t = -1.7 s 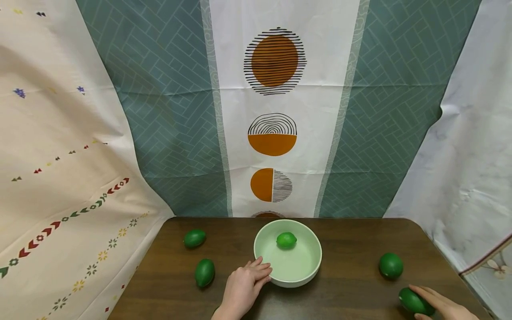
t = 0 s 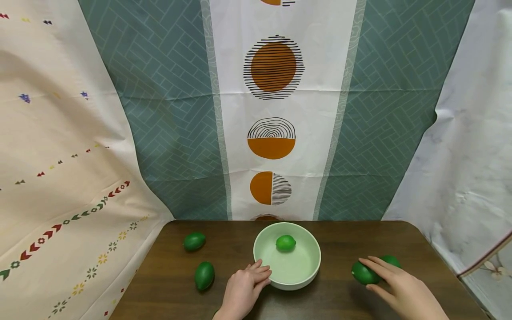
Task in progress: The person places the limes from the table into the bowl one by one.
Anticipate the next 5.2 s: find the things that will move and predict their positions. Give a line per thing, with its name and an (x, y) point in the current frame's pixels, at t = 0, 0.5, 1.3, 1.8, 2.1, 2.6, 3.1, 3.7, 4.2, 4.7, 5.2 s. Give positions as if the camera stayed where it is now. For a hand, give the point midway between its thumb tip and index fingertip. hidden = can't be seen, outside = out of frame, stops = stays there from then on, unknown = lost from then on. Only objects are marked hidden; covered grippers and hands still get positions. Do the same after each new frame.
dark green lime: (366, 273) (359, 272) (340, 267) (332, 264) (327, 264) (320, 263) (311, 258) (303, 255) (300, 255) stops
right hand: (360, 275) (353, 275) (334, 267) (327, 267) (322, 267) (315, 266) (307, 261) (299, 257) stops

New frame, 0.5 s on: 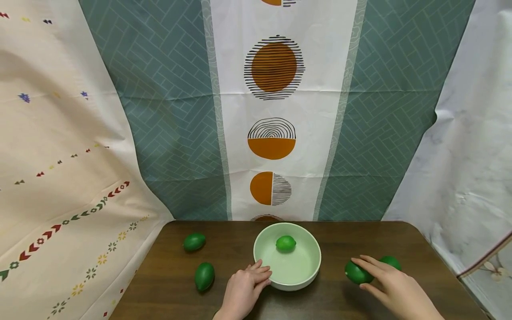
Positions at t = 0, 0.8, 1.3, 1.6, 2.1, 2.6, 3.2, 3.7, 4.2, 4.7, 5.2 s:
dark green lime: (359, 272) (340, 267) (332, 265) (327, 264) (320, 264) (311, 258) (303, 255) (300, 255) stops
right hand: (354, 275) (335, 268) (328, 268) (322, 267) (315, 266) (307, 261) (299, 258) (297, 258) stops

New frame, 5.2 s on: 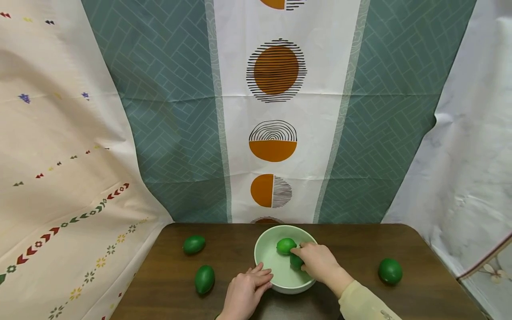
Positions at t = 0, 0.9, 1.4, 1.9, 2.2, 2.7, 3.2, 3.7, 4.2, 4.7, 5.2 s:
right hand: (296, 261) (296, 262) (296, 260) (294, 259) (293, 258) (292, 254) (299, 250) (316, 252) (342, 257) (366, 262) (379, 269)

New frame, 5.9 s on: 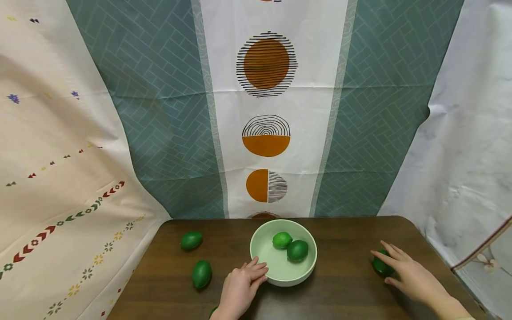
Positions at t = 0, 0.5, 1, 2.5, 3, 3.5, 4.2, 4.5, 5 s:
dark green lime: (384, 262) (384, 262) (384, 262) (375, 260) (364, 260) (350, 254) (325, 250) (315, 251) (300, 255)
right hand: (376, 269) (377, 269) (379, 267) (370, 263) (358, 261) (343, 255) (318, 251) (308, 252) (293, 256)

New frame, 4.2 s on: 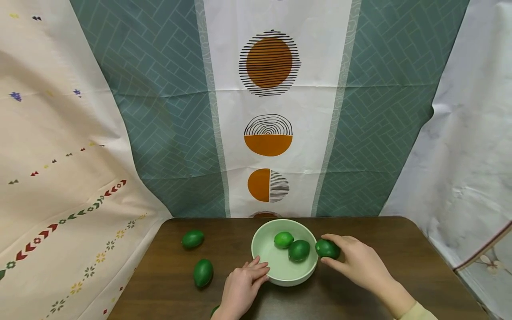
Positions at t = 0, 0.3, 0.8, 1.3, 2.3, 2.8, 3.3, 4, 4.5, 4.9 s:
dark green lime: (327, 250) (317, 251) (302, 255) (299, 257) (295, 263) (294, 266) stops
right hand: (320, 251) (310, 252) (295, 256) (291, 258) (287, 267) stops

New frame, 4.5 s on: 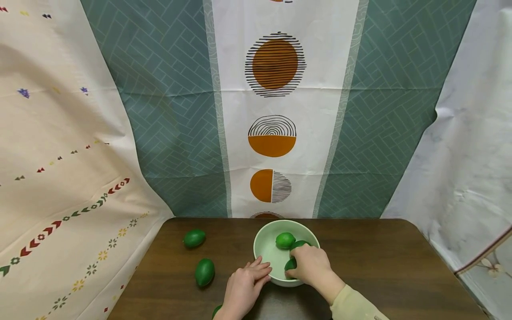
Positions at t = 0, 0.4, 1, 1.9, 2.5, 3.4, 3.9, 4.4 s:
right hand: (288, 271) (288, 268) (292, 259) (306, 270) stops

